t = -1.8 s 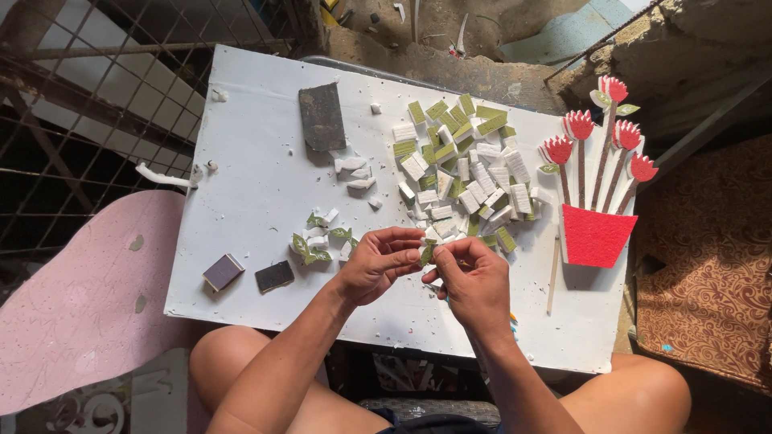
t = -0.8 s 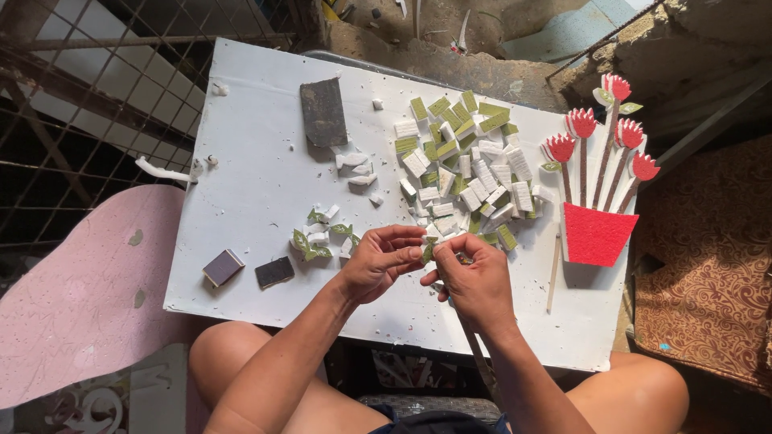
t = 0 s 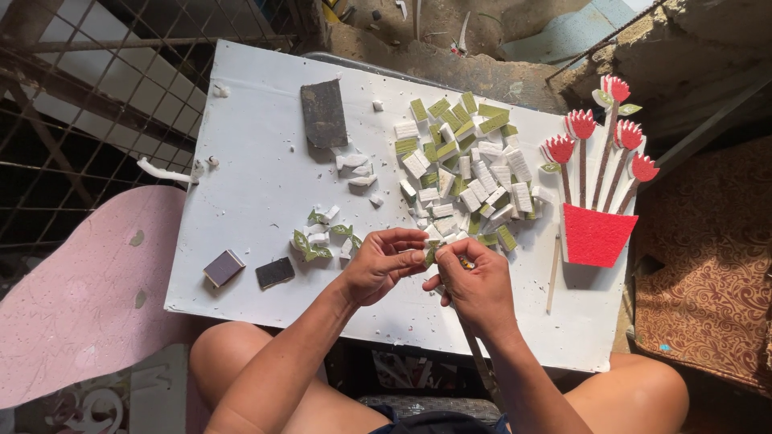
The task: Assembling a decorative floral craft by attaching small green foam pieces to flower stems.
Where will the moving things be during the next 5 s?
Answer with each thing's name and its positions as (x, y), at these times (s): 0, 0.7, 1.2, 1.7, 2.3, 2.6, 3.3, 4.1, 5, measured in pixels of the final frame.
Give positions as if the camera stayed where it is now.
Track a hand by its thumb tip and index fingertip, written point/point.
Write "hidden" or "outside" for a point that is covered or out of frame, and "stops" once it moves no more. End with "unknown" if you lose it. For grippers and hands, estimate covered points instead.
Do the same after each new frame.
right hand: (438, 252)/(435, 261) (436, 258)/(435, 267) (439, 257)/(434, 264) (436, 257)/(434, 267) (436, 261)/(434, 270) (434, 261)/(431, 273) (441, 256)/(437, 263) (438, 259)/(434, 266) (438, 264)/(435, 276)

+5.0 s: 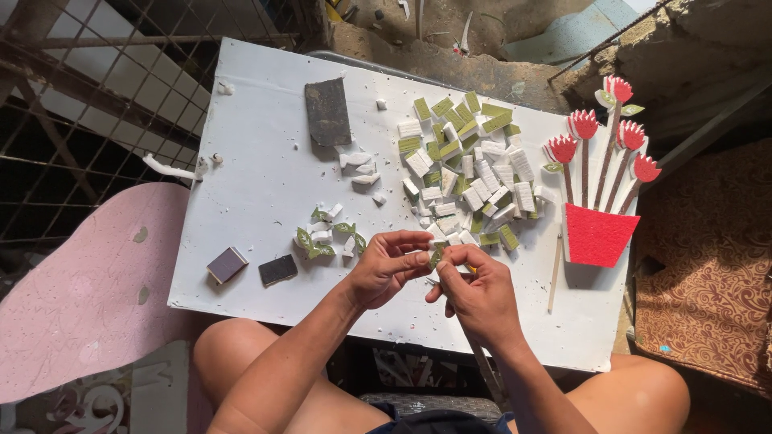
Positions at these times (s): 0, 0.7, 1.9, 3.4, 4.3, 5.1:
long thin metal knife: (472, 334) (471, 336) (466, 335) (488, 323) (473, 332) (480, 336)
right hand: (442, 265)/(438, 277) (440, 266)/(437, 279) (449, 263)/(442, 270) (487, 245)/(481, 251) (464, 264)/(460, 272) (452, 255)/(449, 260)

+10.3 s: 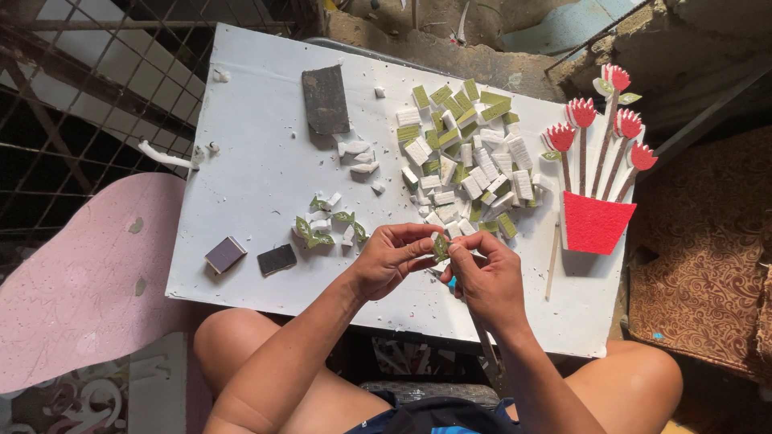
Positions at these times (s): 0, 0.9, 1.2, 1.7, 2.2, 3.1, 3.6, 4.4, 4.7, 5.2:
long thin metal knife: (476, 321) (481, 309) (478, 311) (468, 316) (468, 315) (468, 315) (468, 315) (468, 317) (461, 320) (460, 317)

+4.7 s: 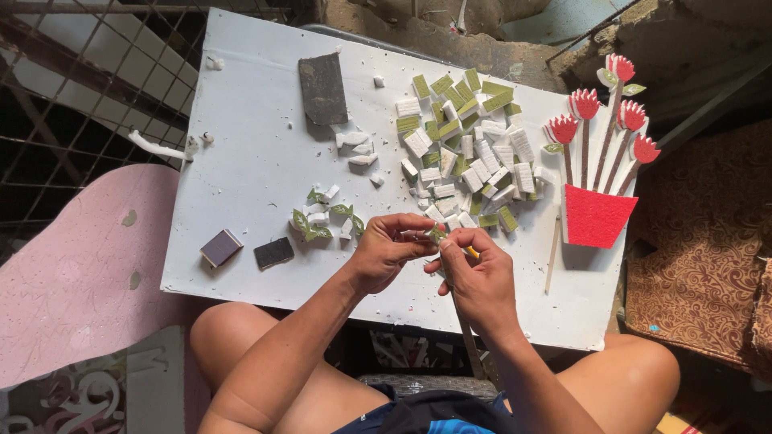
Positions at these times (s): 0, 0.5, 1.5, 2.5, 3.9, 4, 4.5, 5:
long thin metal knife: (462, 315) (461, 312) (461, 294) (468, 324) (462, 307) (462, 305) (473, 303) (471, 308)
left hand: (431, 247)/(432, 218) (430, 247)/(431, 218) (426, 237)/(431, 208) (423, 232)/(429, 209) (431, 230)/(429, 221) (428, 221)/(428, 216) (430, 235)/(438, 212) (423, 227)/(428, 205)
right hand: (444, 239)/(439, 251) (443, 240)/(440, 252) (459, 234)/(453, 241) (445, 246)/(440, 255) (439, 230)/(435, 232) (442, 229)/(438, 231) (446, 232)/(444, 234) (439, 237)/(438, 244)

